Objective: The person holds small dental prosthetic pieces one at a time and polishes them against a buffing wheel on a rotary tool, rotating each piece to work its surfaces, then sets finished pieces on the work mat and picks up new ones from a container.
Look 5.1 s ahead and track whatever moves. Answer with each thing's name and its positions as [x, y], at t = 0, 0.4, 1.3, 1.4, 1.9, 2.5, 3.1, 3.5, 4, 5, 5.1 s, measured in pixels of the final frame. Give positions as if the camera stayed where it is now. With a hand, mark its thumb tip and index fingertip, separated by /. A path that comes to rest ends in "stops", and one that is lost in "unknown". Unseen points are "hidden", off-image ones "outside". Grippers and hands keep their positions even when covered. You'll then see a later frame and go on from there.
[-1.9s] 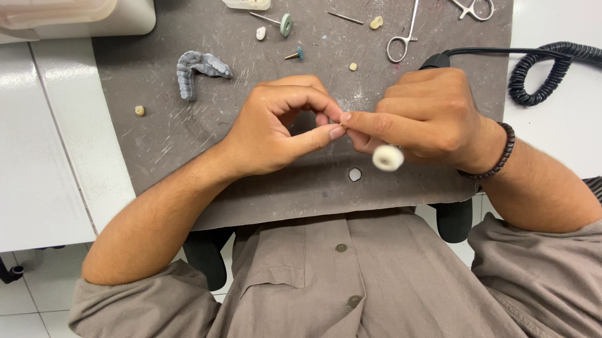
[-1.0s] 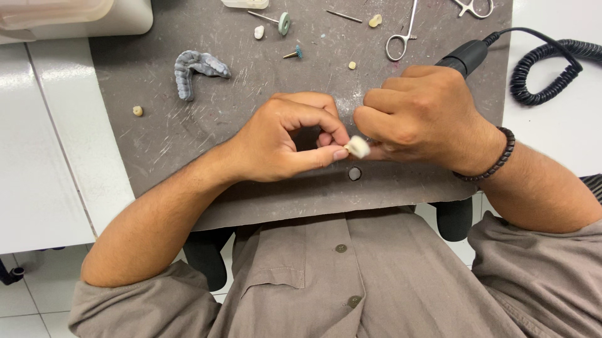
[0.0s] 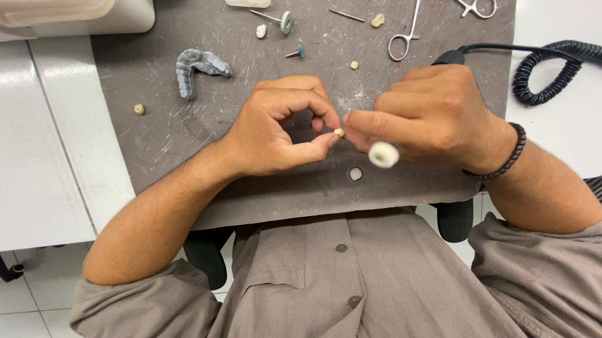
small ivory dental crown: [339, 132] [343, 123] [351, 143] [350, 142] [348, 142] [347, 142] [349, 137] [343, 117] [340, 110] [345, 122] [345, 121]
black rotary tool with white buffing wheel: [419, 103] [415, 108] [423, 94] [426, 94] [423, 95] [422, 96] [425, 97] [423, 107] [417, 103] [411, 120] [411, 119]
left hand: [333, 138]/[329, 131] [339, 131]/[341, 120] [345, 147]/[348, 142] [344, 147]/[347, 141] [342, 147]/[345, 140] [344, 148]/[347, 142] [343, 141]/[346, 136] [335, 122]/[345, 114] [340, 119]/[348, 103] [329, 129]/[344, 115] [327, 126]/[349, 111]
right hand: [355, 139]/[364, 122] [349, 139]/[353, 118] [340, 150]/[394, 122] [341, 150]/[394, 122] [339, 147]/[389, 122] [340, 149]/[386, 121] [344, 141]/[398, 122] [351, 124]/[353, 110] [356, 115]/[353, 104] [350, 133]/[350, 115] [351, 131]/[351, 114]

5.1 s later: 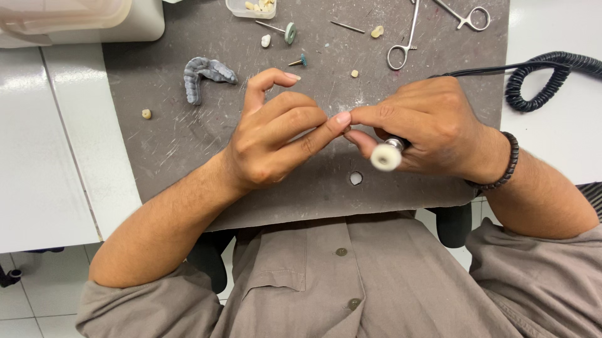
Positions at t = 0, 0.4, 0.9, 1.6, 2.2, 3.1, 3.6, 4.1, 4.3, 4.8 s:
small ivory dental crown: [346, 128] [341, 125] [345, 129] [346, 121] [333, 110] [345, 147] [344, 148] [344, 147] [346, 148] [345, 140]
black rotary tool with white buffing wheel: [410, 126] [409, 125] [410, 125] [419, 117] [414, 93] [419, 105] [418, 108] [413, 106] [416, 107] [420, 106]
left hand: [329, 132]/[350, 117] [337, 133]/[337, 121] [337, 142]/[341, 128] [334, 127]/[341, 116] [325, 117]/[332, 110] [341, 151]/[345, 150] [339, 154]/[344, 151] [341, 157]/[347, 149] [340, 155]/[345, 152] [337, 143]/[344, 140]
right hand: [352, 137]/[351, 120] [345, 134]/[346, 122] [350, 140]/[355, 124] [349, 130]/[359, 114] [355, 122]/[363, 93] [336, 165]/[396, 135] [335, 160]/[391, 135] [336, 163]/[392, 129] [338, 161]/[393, 135] [338, 151]/[398, 133]

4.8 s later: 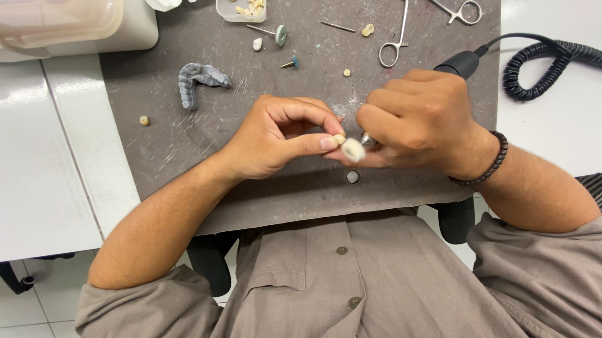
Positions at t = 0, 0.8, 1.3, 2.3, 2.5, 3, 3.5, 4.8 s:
small ivory dental crown: [340, 139] [339, 121] [338, 118] [344, 149] [342, 149] [344, 146] [340, 147] [336, 118]
left hand: [332, 142]/[339, 139] [329, 129]/[341, 120] [332, 124]/[340, 112] [338, 152]/[345, 140] [336, 151]/[345, 141] [336, 152]/[343, 141] [335, 151]/[342, 141] [328, 123]/[337, 115]
right hand: [333, 150]/[393, 130] [342, 125]/[346, 111] [352, 125]/[341, 112] [339, 164]/[390, 128] [338, 159]/[386, 128] [337, 157]/[394, 123] [335, 149]/[386, 126] [340, 122]/[340, 108]

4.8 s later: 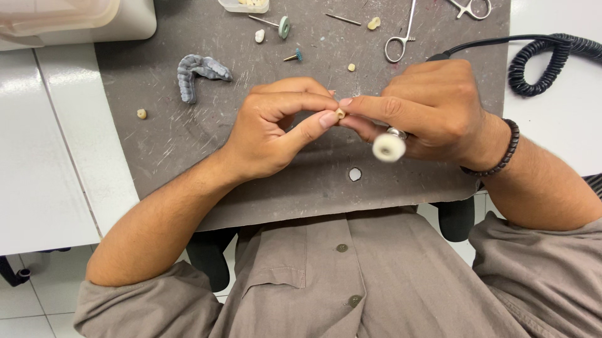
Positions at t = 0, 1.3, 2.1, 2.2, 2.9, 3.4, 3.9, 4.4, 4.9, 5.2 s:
small ivory dental crown: [340, 114] [351, 153] [348, 148] [350, 152] [346, 136] [333, 119] [342, 114] [341, 120] [334, 114] [338, 118]
left hand: [332, 119]/[341, 111] [342, 154]/[353, 152] [341, 152]/[351, 152] [340, 154]/[349, 152] [336, 139]/[345, 135] [330, 123]/[332, 117] [334, 124]/[346, 109] [336, 129]/[338, 117] [332, 119]/[338, 106] [335, 123]/[338, 108]
right hand: [344, 118]/[344, 104] [340, 158]/[398, 126] [339, 160]/[393, 131] [342, 159]/[398, 125] [342, 146]/[403, 126] [349, 126]/[334, 116] [349, 124]/[346, 111] [360, 122]/[350, 105] [350, 126]/[334, 109] [351, 125]/[339, 111]

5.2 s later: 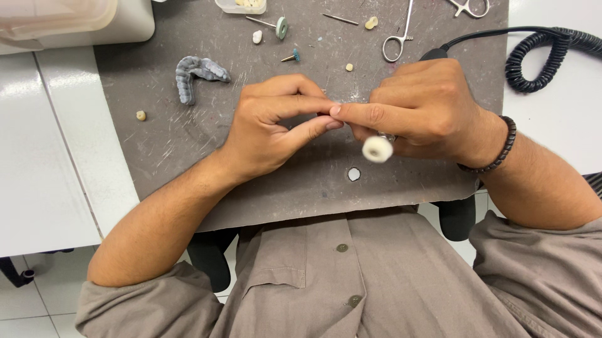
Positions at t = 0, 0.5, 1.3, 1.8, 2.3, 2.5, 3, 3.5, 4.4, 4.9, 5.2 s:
small ivory dental crown: [337, 117] [343, 132] [341, 122] [346, 128] [346, 129] [346, 127] [347, 132] [350, 138] [336, 116] [340, 116] [340, 123]
black rotary tool with white buffing wheel: [409, 100] [409, 91] [424, 78] [418, 87] [426, 81] [422, 85] [422, 84] [424, 86] [408, 103] [414, 101] [417, 101]
left hand: [333, 123]/[336, 108] [341, 140]/[343, 129] [337, 130]/[338, 116] [340, 136]/[346, 124] [341, 139]/[345, 127] [338, 134]/[344, 124] [339, 138]/[346, 127] [341, 144]/[350, 137] [320, 124]/[328, 107] [329, 127]/[339, 110] [327, 132]/[339, 116]
right hand: [350, 125]/[337, 111] [338, 160]/[387, 115] [342, 141]/[401, 100] [334, 142]/[394, 112] [340, 148]/[402, 109] [335, 140]/[401, 112] [339, 143]/[403, 111] [341, 156]/[399, 115] [340, 131]/[348, 108] [345, 126]/[342, 110] [347, 133]/[344, 115]

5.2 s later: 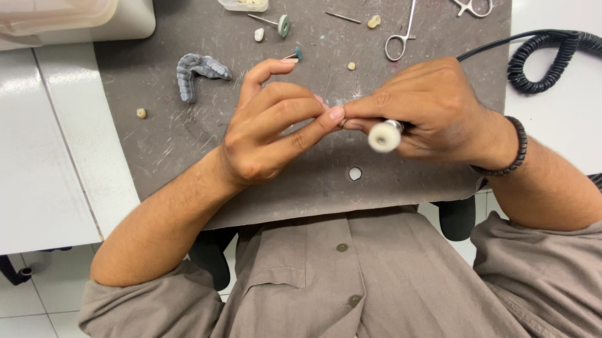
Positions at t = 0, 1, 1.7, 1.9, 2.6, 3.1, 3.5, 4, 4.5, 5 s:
small ivory dental crown: [341, 122] [342, 125] [346, 148] [345, 147] [345, 154] [346, 163] [343, 172] [341, 162] [342, 157] [340, 122]
black rotary tool with white buffing wheel: [419, 100] [423, 91] [433, 88] [432, 91] [401, 113] [408, 113] [420, 113] [420, 128] [420, 127] [423, 107]
left hand: [329, 131]/[340, 115] [340, 130]/[337, 119] [340, 153]/[341, 145] [338, 153]/[339, 144] [338, 161]/[343, 152] [338, 168]/[343, 159] [336, 174]/[341, 165] [332, 163]/[339, 155] [335, 161]/[339, 151] [334, 128]/[340, 116]
right hand: [349, 133]/[346, 114] [333, 160]/[397, 116] [339, 150]/[402, 123] [333, 152]/[398, 125] [338, 154]/[380, 137] [345, 169]/[392, 143] [349, 172]/[407, 147] [353, 163]/[348, 150] [357, 158]/[351, 146] [354, 125]/[346, 112]

